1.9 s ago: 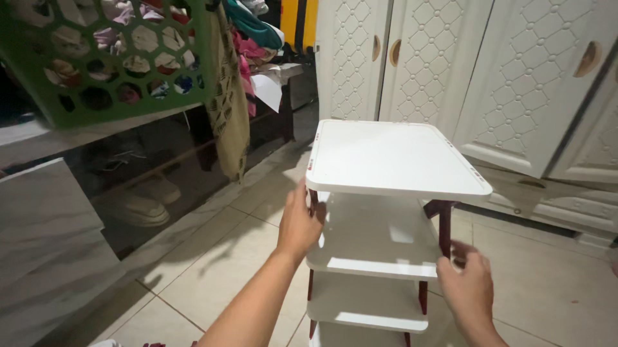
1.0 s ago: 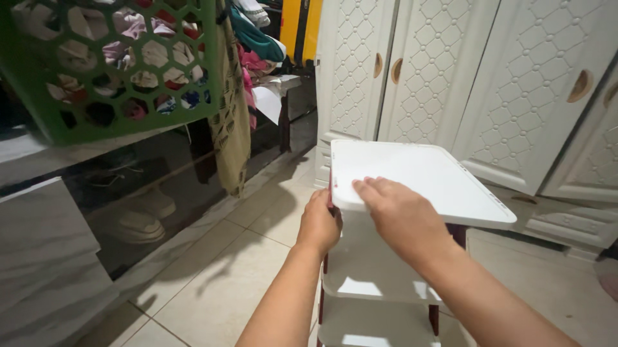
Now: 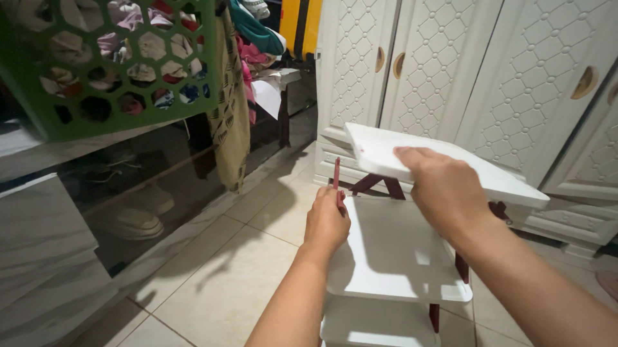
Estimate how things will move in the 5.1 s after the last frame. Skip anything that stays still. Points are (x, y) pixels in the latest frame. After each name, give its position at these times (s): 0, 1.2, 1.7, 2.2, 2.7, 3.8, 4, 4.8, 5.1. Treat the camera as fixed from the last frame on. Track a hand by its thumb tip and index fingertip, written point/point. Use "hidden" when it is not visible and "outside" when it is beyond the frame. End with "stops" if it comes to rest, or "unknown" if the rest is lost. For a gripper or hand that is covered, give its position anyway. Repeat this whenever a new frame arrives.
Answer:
white square shelf panel: (439, 164) (419, 173) (413, 171) (429, 173) (430, 175) (420, 167) (430, 163) outside outside
left hand: (342, 203)/(341, 196) (345, 159)/(342, 177) (337, 165)/(340, 171) (352, 152)/(356, 160) (353, 149)/(360, 155) (342, 147)/(349, 154) (350, 147)/(359, 154) (536, 222)/(533, 220) (552, 268)/(544, 264)
right hand: (423, 176)/(398, 153) (394, 202)/(374, 178) (380, 259)/(365, 243) (430, 182)/(432, 184) (418, 180)/(418, 180) (457, 183)/(444, 176) (493, 177)/(473, 169) outside outside

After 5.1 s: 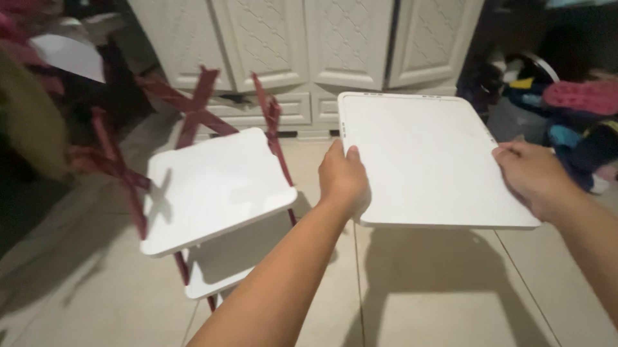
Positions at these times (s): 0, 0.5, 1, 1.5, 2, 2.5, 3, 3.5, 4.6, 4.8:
white square shelf panel: (427, 157) (427, 220) (424, 243) (422, 254) (405, 258) stops
maroon X-shaped plastic brace: (271, 118) (271, 118) (271, 118) (271, 118) (271, 118) (271, 118) (271, 118) (271, 118) (268, 143) (267, 142)
left hand: (351, 149)/(351, 148) (389, 230)/(375, 208) (402, 261)/(387, 251) (410, 273)/(393, 253) (396, 259)/(384, 237) (350, 239)/(343, 213) (292, 243)/(293, 235) (272, 209)/(260, 177) (277, 194)/(278, 171) (275, 193)/(280, 168)
right hand: (497, 151)/(494, 153) (481, 222)/(483, 214) (462, 247)/(466, 239) (455, 267)/(456, 250) (442, 252)/(439, 233) (397, 226)/(397, 207) (320, 203)/(320, 173) (288, 189)/(295, 197) (281, 170)/(290, 174) (281, 170)/(289, 174)

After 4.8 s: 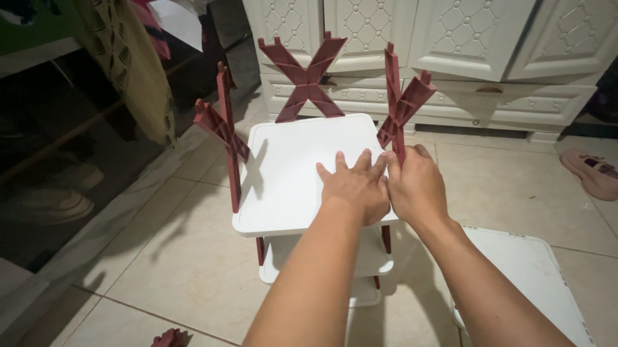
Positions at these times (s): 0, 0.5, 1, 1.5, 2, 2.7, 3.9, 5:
maroon X-shaped plastic brace: (398, 118) (398, 117) (397, 122) (398, 122) (401, 116) (394, 110) (399, 118) (390, 129)
left hand: (380, 180)/(385, 152) (382, 178)/(383, 152) (382, 181)/(380, 154) (387, 185)/(378, 156) (388, 193)/(380, 155) (385, 182)/(380, 153) (383, 175)/(377, 152) (377, 160)/(372, 132)
right hand: (390, 154)/(395, 161) (390, 152)/(395, 151) (388, 138)/(390, 135) (389, 139)/(394, 139) (387, 134)/(388, 133) (385, 132)/(385, 126) (387, 134)/(389, 137) (381, 139)/(381, 140)

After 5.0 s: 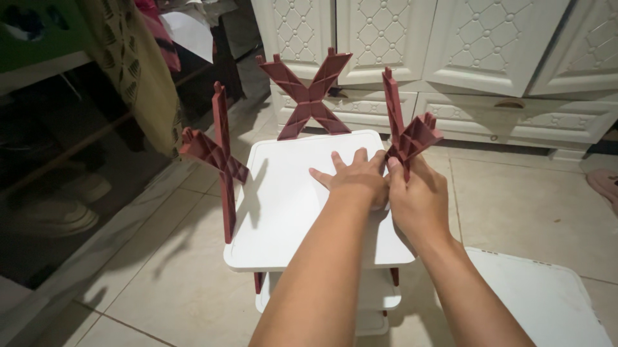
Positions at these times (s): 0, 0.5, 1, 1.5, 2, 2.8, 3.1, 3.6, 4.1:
maroon X-shaped plastic brace: (403, 149) (405, 135) (443, 135) (517, 196) (494, 245) (441, 294) (450, 301) (456, 305) (445, 309)
left hand: (388, 183)/(382, 151) (389, 174)/(379, 152) (385, 170)/(369, 140) (506, 261)/(522, 200) (537, 312)/(499, 236) (440, 305)/(435, 296) (452, 321)/(443, 312) (459, 310)/(447, 293) (445, 302)/(439, 264)
right hand: (393, 161)/(392, 162) (394, 147)/(394, 139) (435, 142)/(431, 143) (524, 189)/(505, 204) (509, 247)/(494, 265) (455, 326)/(452, 304) (461, 332)/(465, 320) (474, 299)/(474, 283) (484, 246)/(480, 229)

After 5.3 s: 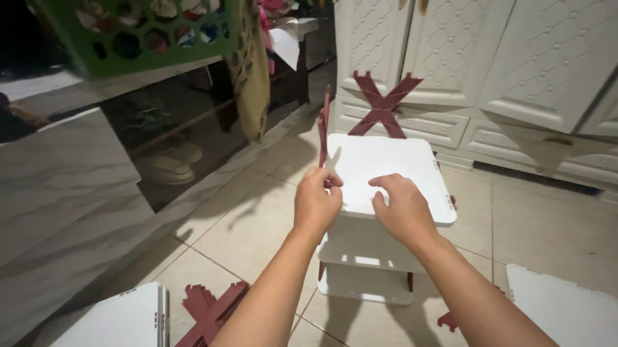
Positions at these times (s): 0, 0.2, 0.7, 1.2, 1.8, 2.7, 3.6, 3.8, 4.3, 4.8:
maroon X-shaped plastic brace: (323, 130) (323, 130) (324, 139) (325, 138) (323, 143) (321, 137) (317, 144) (320, 145) stops
left hand: (336, 188)/(339, 182) (334, 185)/(318, 166) (324, 178)/(318, 174) (321, 164)/(323, 174) (320, 166)/(321, 178) (319, 165)/(321, 174) (321, 168)/(317, 171) (322, 169)/(315, 170) (329, 164)/(322, 138) (326, 154)/(325, 138)
right hand: (377, 195)/(371, 185) (354, 200)/(353, 189) (323, 213)/(329, 191) (325, 221)/(323, 193) (332, 214)/(324, 193) (333, 214)/(326, 195) (333, 226)/(325, 207) (330, 213)/(322, 194) (332, 186)/(329, 164) (323, 177)/(326, 169)

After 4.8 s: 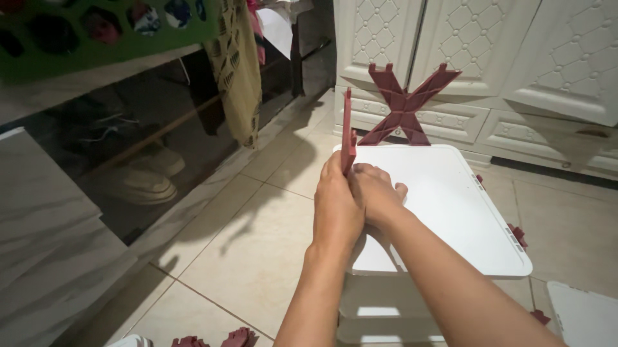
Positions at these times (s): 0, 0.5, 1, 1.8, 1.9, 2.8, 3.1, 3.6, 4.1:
maroon X-shaped plastic brace: (348, 159) (334, 144) (339, 142) (417, 184) (430, 191) (604, 260) (609, 291) (565, 322) (550, 336)
left hand: (350, 173)/(347, 148) (343, 157)/(333, 134) (347, 155)/(333, 127) (438, 184)/(383, 145) (455, 190)/(390, 149) (573, 311)/(571, 251) (595, 334)/(600, 308) outside/(560, 335) outside
right hand: (340, 196)/(342, 183) (333, 208)/(339, 175) (345, 203)/(344, 180) (443, 253)/(421, 232) (457, 271)/(438, 237) outside outside/(610, 299) outside/(572, 331) outside

